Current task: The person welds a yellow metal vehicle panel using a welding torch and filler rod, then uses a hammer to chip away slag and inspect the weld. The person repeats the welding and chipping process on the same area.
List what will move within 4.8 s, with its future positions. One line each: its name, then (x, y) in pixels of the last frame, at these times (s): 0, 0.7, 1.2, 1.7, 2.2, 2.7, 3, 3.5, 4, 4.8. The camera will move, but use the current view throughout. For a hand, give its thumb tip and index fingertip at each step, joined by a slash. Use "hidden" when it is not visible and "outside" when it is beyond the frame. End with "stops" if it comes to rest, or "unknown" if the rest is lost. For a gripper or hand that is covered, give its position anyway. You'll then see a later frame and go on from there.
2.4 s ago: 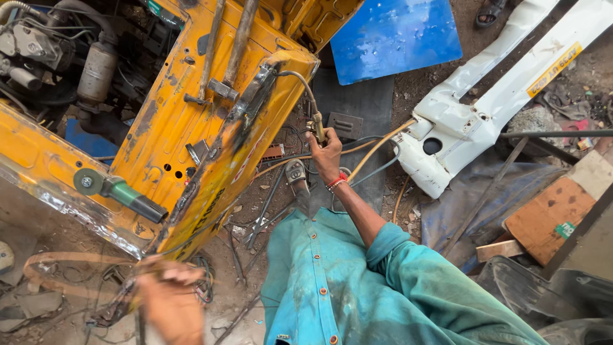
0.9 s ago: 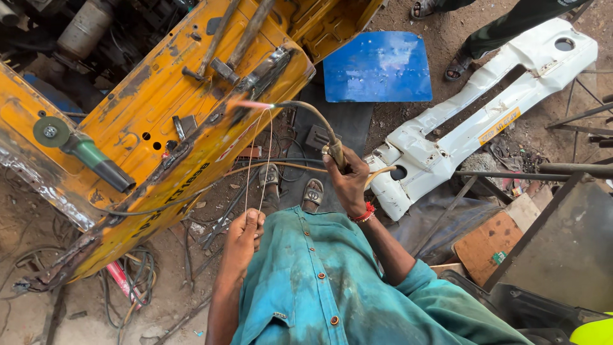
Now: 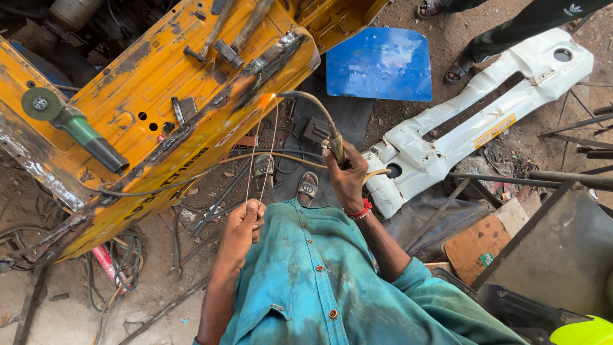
gas welding torch: (334, 136) (336, 134) (386, 126) (515, 172) (414, 151) (349, 140) (341, 143) (320, 144) (309, 143) (306, 142)
thin filler rod: (262, 153) (264, 143) (221, 93) (167, 31) outside (36, 44) (113, 47) (139, 96) (163, 105) (282, 81)
left hand: (253, 201)/(262, 219) (254, 198)/(261, 215) (171, 150)/(177, 164) (180, 82)/(185, 80) (109, 12)/outside (83, 42)/(88, 55) (82, 55)/(92, 71) (87, 105)/(112, 127) (122, 113)/(138, 118) (283, 89)/(271, 75)
right hand: (325, 152)/(330, 138) (327, 149)/(333, 137) (368, 135)/(375, 132) (469, 167)/(467, 175) (389, 151)/(386, 162) (333, 147)/(333, 153) (326, 152)/(329, 154) (314, 158)/(321, 154) (307, 159)/(311, 153) (303, 156)/(308, 150)

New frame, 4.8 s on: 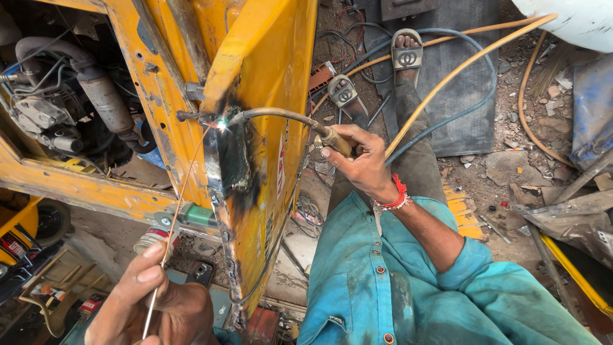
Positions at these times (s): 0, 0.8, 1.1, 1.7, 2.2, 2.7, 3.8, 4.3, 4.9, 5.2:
thin filler rod: (172, 228) (174, 225) (174, 225) (174, 223) (175, 221) (173, 219) (177, 217) stops
left hand: (162, 288)/(150, 258) (150, 270)/(143, 278) (154, 270)/(136, 307) (155, 269)/(151, 276) (148, 256)/(148, 268) (156, 264)/(149, 268) (157, 259)/(146, 261) (178, 261)/(150, 263) (157, 252)/(149, 281) (171, 251)/(161, 267)

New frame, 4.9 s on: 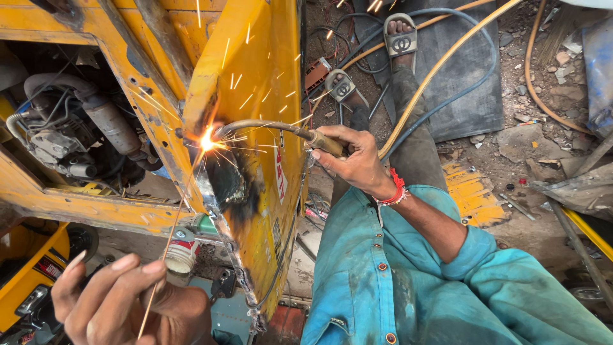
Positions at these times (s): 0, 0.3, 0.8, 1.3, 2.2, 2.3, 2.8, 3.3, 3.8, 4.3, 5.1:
left hand: (157, 271)/(142, 300) (170, 269)/(157, 285) (184, 280)/(151, 293) (169, 265)/(147, 292) (155, 268)/(149, 284) (149, 275)/(145, 282) (174, 262)/(158, 295) (188, 277)/(162, 278) (203, 278)/(170, 281) (177, 281)/(170, 288) (174, 278)/(162, 286)

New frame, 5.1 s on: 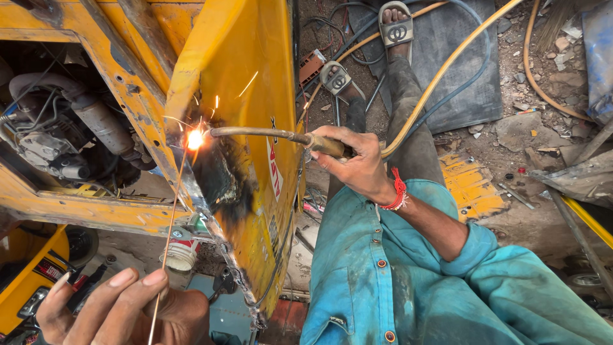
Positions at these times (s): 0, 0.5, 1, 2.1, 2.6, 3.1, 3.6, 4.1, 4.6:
gas welding torch: (300, 138) (300, 138) (300, 137) (300, 135) (302, 132) (302, 130) (303, 130) (301, 128) (430, 46)
thin filler rod: (168, 240) (168, 238) (164, 240) (170, 240) (147, 254) (125, 268) (208, 303) (215, 299) (236, 299)
left hand: (170, 281)/(157, 290) (157, 282)/(151, 287) (147, 295)/(139, 296) (150, 320)/(152, 319) unknown
right hand: (314, 154)/(315, 133) (314, 155)/(315, 134) (314, 154)/(315, 132) (316, 152)/(315, 132) (317, 149)/(317, 131) (316, 148)/(317, 129) (318, 148)/(317, 128) (317, 146)/(316, 125) (388, 104)/(411, 83)

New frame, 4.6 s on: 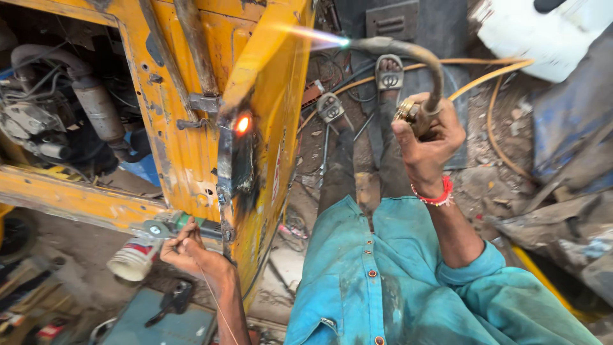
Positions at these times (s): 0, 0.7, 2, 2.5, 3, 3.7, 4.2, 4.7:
gas welding torch: (431, 81) outside hidden hidden hidden hidden hidden hidden
thin filler rod: (216, 302) (256, 271) (272, 257) (238, 130) hidden hidden hidden hidden
small wooden-handled chipping hammer: (170, 63) (170, 63) (170, 63) (170, 63) (301, 34) outside (522, 4) (511, 76)
small metal dolly block: hidden (226, 163) (226, 163) (226, 163) hidden hidden (238, 123) (229, 74)
left hand: (185, 238)/(177, 237) (207, 229)/(204, 232) (221, 204)/(218, 205) (255, 163)/(251, 157) (271, 144)/(267, 122) (264, 128)/(264, 119) (250, 111)/(239, 106) (222, 70)/(230, 57)
right hand: (394, 122)/(412, 108) outside unknown

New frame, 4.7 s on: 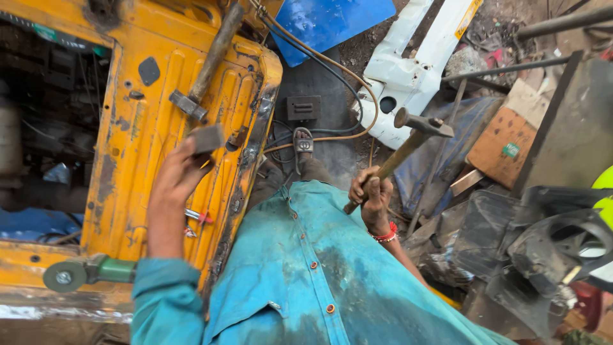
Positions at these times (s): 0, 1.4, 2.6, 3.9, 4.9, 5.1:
small wooden-handled chipping hammer: (395, 160) (306, 170) (291, 177) (274, 187) (275, 184) (308, 189)
small metal dolly block: (207, 140) (262, 121) (263, 121) (263, 127) stops
left hand: (192, 141)/(199, 134) (250, 119)/(259, 129) (248, 123)/(256, 130) stops
right hand: (374, 178)/(360, 180) (327, 195)/(336, 171) (319, 193)/(331, 167) (301, 191)/(302, 186) (301, 191)/(295, 194) (308, 188)/(302, 185)

